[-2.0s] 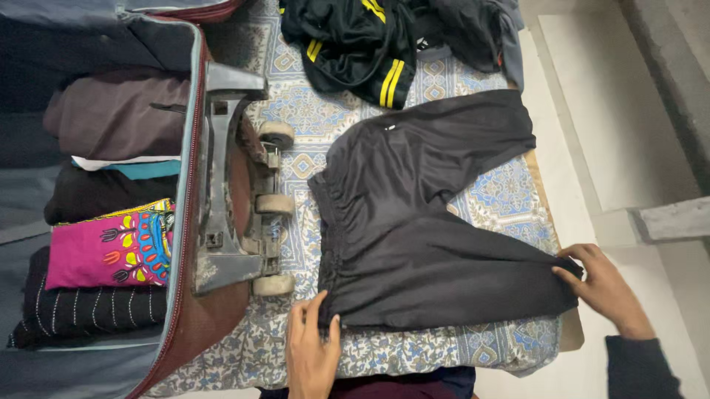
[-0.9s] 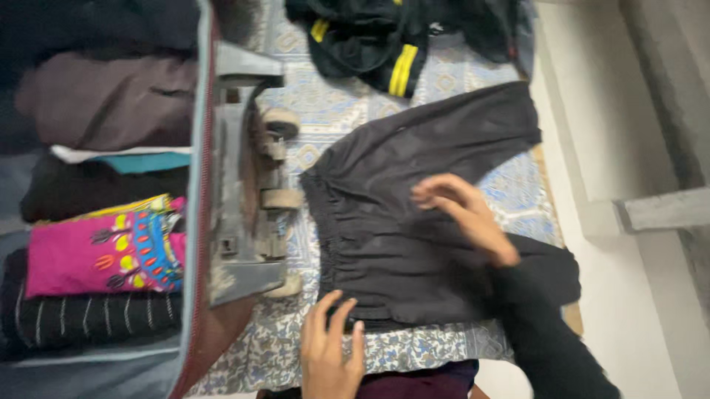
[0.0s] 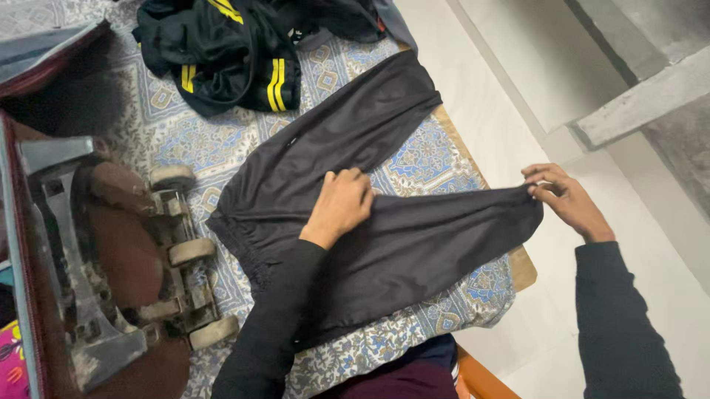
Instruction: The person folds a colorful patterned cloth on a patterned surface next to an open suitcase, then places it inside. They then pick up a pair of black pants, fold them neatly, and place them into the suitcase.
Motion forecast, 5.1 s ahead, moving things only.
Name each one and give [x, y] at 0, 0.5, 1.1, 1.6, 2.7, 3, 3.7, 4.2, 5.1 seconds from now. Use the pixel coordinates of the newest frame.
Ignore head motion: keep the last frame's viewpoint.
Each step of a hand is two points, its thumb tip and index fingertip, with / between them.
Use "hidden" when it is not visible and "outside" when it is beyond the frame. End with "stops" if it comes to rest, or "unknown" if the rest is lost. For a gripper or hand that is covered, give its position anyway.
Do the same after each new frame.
black pants: [349, 211] [356, 199] [356, 203] [356, 204] [342, 218] [351, 217] [350, 207] [346, 191] [352, 208]
left hand: [373, 191]/[366, 189] [421, 259]/[417, 223] [431, 311]/[429, 263] [361, 344]/[346, 302] [311, 287]/[295, 258] [317, 287]/[297, 260] [333, 282]/[313, 258] [350, 233]/[329, 200] [360, 242]/[333, 207]
right hand: [530, 190]/[526, 185] [513, 208]/[513, 203] [504, 202]/[509, 184] [495, 180]/[495, 168] [337, 197]/[336, 167] [250, 231]/[240, 194] [287, 235]/[278, 208] [352, 211]/[341, 196] [355, 203]/[356, 167]

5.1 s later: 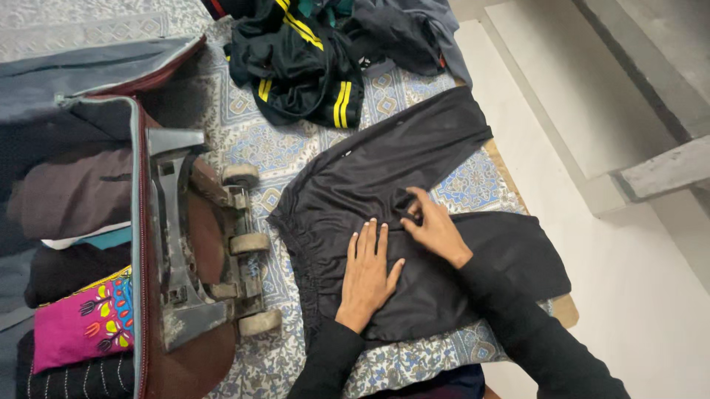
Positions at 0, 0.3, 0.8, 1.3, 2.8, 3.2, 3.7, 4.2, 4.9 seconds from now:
left hand: [403, 261]/[382, 224] [382, 243]/[372, 220] [379, 238]/[375, 224] [354, 251]/[339, 220] [365, 226]/[330, 187] [359, 237]/[331, 199] [374, 330]/[358, 292] [370, 356]/[358, 327] [357, 364]/[347, 340]
right hand: [402, 223]/[407, 190] [411, 215]/[408, 188] [410, 224]/[413, 209] [412, 211]/[413, 185] [354, 176]/[349, 144] [351, 194]/[350, 151] [424, 322]/[423, 274] [378, 327]/[371, 285] [387, 284]/[385, 266]

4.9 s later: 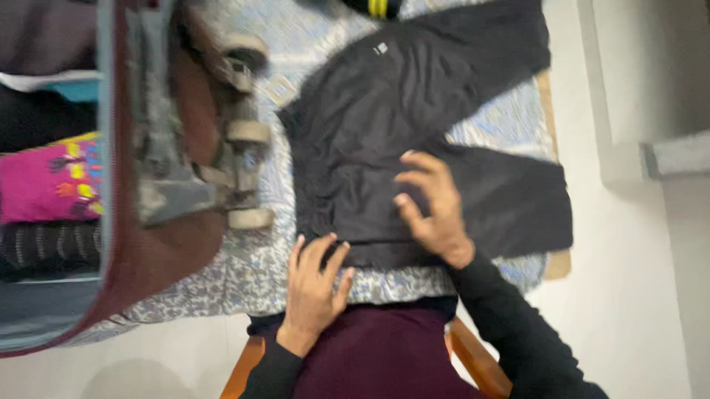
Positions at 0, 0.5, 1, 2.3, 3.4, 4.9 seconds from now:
black pants: [416, 155] [425, 162] [425, 160] [411, 86] [442, 177] [449, 189]
left hand: [354, 276]/[349, 252] [460, 239]/[467, 201] [434, 275]/[439, 241] [303, 103]/[282, 86] [346, 251]/[357, 221] [354, 202]/[340, 171]
right hand: [405, 204]/[407, 185] [532, 225]/[566, 202] [514, 245]/[540, 214] outside [570, 156]/[577, 150] [541, 187]/[566, 155]

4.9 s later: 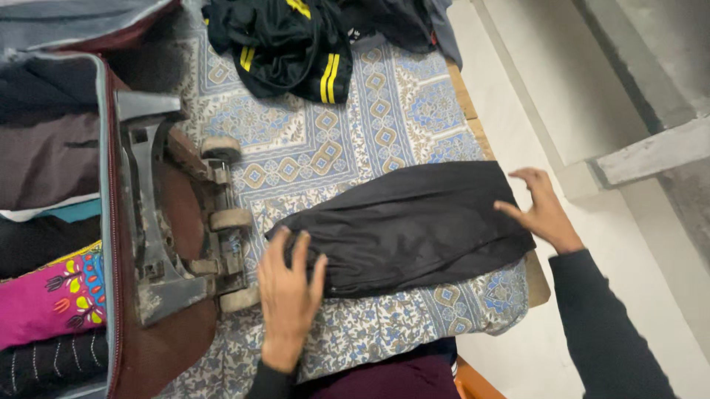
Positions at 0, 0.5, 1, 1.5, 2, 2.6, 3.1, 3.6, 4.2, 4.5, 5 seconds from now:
left hand: [322, 258]/[302, 233] [310, 306]/[321, 277] [307, 315]/[318, 295] [320, 321]/[318, 297] [317, 306]/[321, 292] [311, 234]/[307, 208] [314, 239]/[309, 221] [315, 240]/[310, 221] [314, 240]/[309, 222] [314, 237]/[308, 220] [305, 239]/[291, 222]
right hand: [497, 208]/[511, 175] [526, 233]/[522, 225] [524, 236]/[524, 224] [527, 244]/[527, 230] [542, 253]/[536, 243] [459, 186]/[464, 171] [400, 178]/[420, 178] [393, 176]/[397, 158] [396, 164]/[395, 134] [399, 161]/[397, 133] [390, 168]/[389, 157]

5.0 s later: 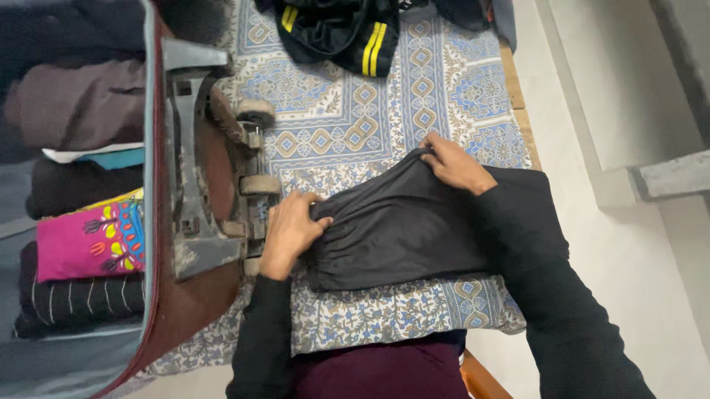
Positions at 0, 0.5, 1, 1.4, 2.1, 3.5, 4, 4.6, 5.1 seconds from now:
black pants: [433, 225] [430, 224] [432, 217] [418, 209] [405, 203] [449, 215] [463, 210] [416, 212] [423, 216]
left hand: [328, 218]/[316, 199] [354, 229]/[356, 209] [370, 248]/[371, 216] [547, 206]/[552, 184] [562, 178]/[572, 156] [348, 188]/[362, 173] [337, 172]/[337, 162] [321, 171]/[318, 161] [321, 238]/[318, 231]
right hand: [424, 158]/[425, 147] [412, 196]/[414, 161] [478, 216]/[486, 186] [563, 234]/[545, 249] [550, 241]/[562, 230] [377, 241]/[380, 208] outside [544, 239]/[579, 220] [482, 172]/[483, 158]

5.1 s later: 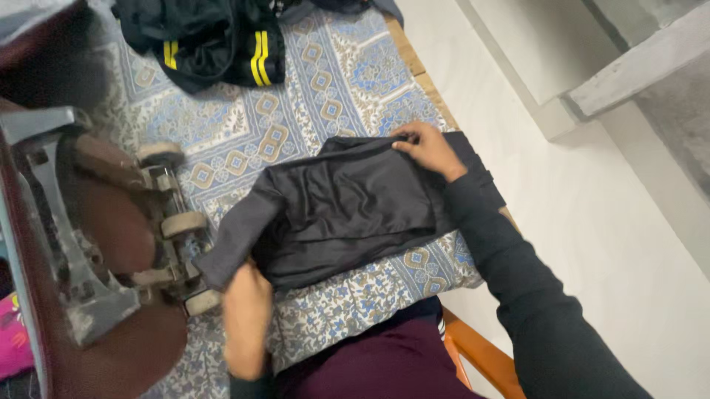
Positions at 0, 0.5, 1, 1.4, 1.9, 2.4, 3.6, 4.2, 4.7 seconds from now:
left hand: [253, 264]/[252, 257] [424, 229]/[428, 211] [435, 236]/[446, 216] [280, 269]/[249, 247] [211, 312]/[204, 289] [281, 260]/[239, 259] [256, 278]/[269, 251] [243, 283]/[264, 256] [355, 181]/[341, 150]
right hand: [395, 148]/[391, 134] [408, 132]/[401, 125] [410, 125]/[402, 114] [385, 224]/[373, 187] [405, 217]/[403, 175] [264, 206]/[257, 190] [329, 169]/[328, 161] [283, 227]/[270, 184] [389, 214]/[402, 167]

